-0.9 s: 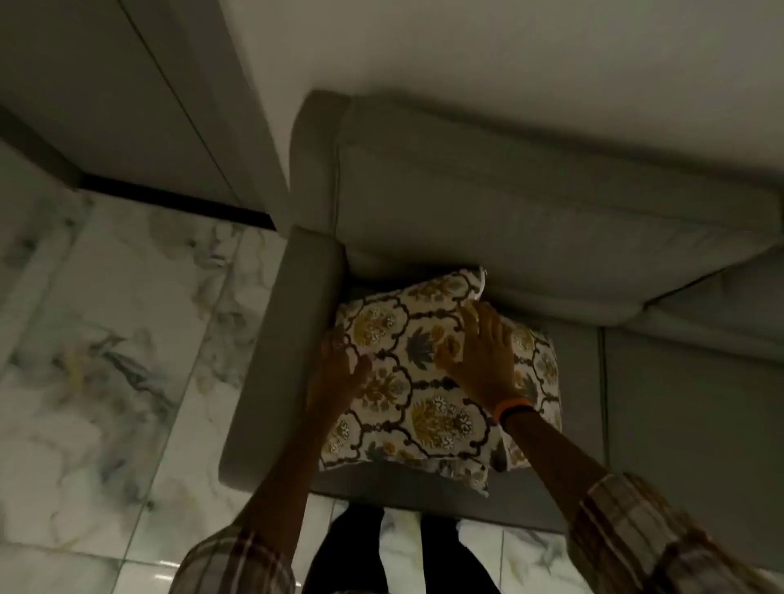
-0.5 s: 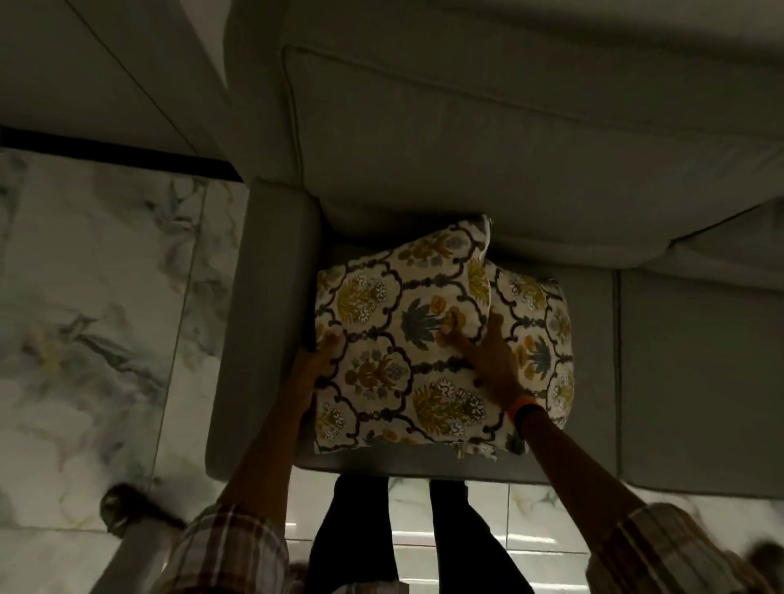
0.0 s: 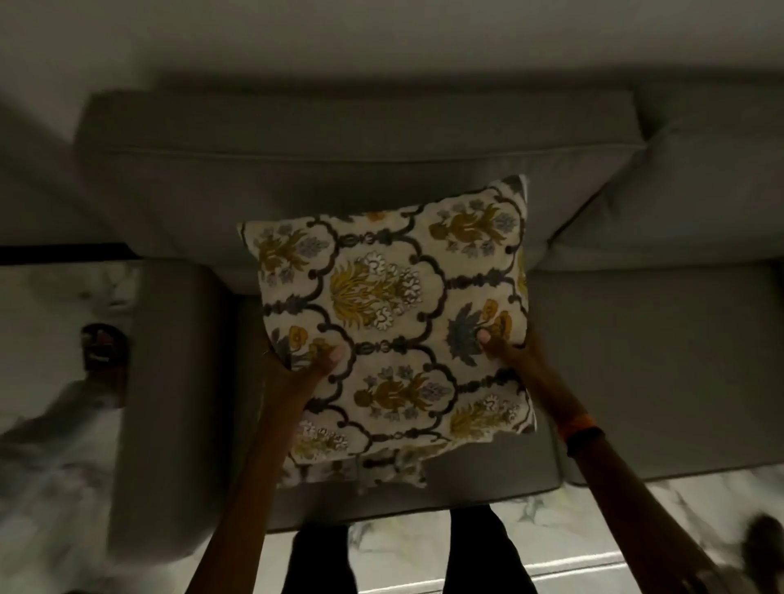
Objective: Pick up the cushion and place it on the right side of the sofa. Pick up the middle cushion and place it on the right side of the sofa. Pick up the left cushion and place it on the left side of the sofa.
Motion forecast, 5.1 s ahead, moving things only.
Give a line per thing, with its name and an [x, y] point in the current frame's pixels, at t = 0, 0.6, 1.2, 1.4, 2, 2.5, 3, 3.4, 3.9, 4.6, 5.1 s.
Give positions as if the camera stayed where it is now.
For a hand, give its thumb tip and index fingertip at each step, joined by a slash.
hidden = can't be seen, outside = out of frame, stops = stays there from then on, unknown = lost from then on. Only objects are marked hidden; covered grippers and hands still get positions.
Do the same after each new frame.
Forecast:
floral patterned cushion: [394, 321] [582, 271] [575, 280] [581, 277] stops
floral patterned cushion: [431, 366] [431, 366] [431, 366] [431, 366] [405, 374] [529, 363] outside outside outside [742, 301] [742, 301]
floral patterned cushion: hidden [303, 406] [303, 406] [303, 406] [303, 406] [303, 406] [303, 406] [303, 406] [303, 406] [303, 406] [338, 393]
left hand: [347, 345]/[304, 327] [543, 316]/[506, 275] [550, 301]/[482, 283] [510, 326]/[482, 290] [363, 388]/[327, 364] [489, 428]/[438, 386] [728, 371]/[704, 334] outside/[746, 281] [775, 314]/[730, 271] [475, 398]/[455, 369] [303, 377]/[276, 367]
right hand: [482, 339]/[488, 298] [612, 315]/[630, 273] [595, 318]/[635, 289] [555, 354]/[570, 349] [452, 373]/[453, 346] [564, 419]/[565, 372] outside outside outside [485, 398]/[496, 371] [365, 393]/[382, 360]

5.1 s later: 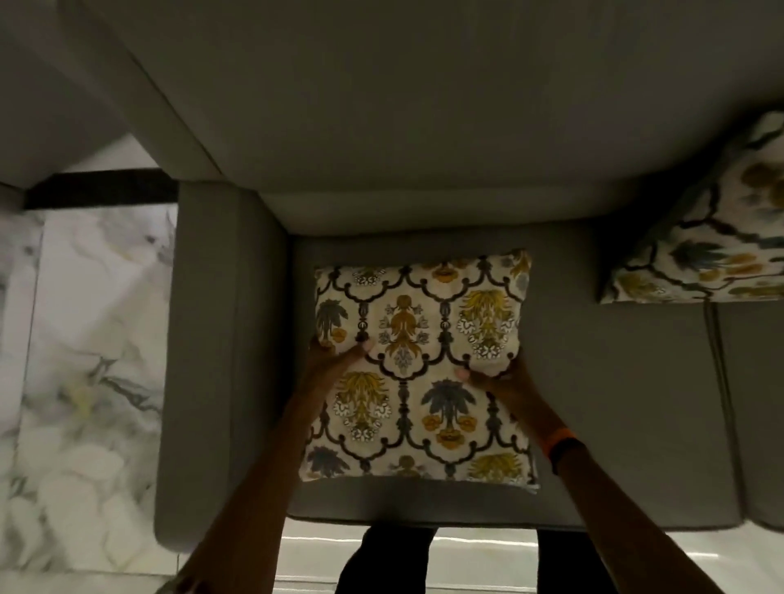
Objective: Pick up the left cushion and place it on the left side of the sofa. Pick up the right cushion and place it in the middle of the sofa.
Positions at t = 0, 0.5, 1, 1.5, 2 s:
floral patterned cushion: [723, 233] [723, 233] [723, 233] [723, 233] [710, 214]
floral patterned cushion: [419, 370] [362, 230] [357, 241] stops
left hand: [372, 346]/[336, 329] [336, 286]/[290, 243] [418, 359]/[360, 319] [695, 332]/[627, 255] [772, 254]/[721, 219]
right hand: [459, 375]/[481, 328] [403, 278]/[442, 233] [449, 345]/[506, 299] outside outside

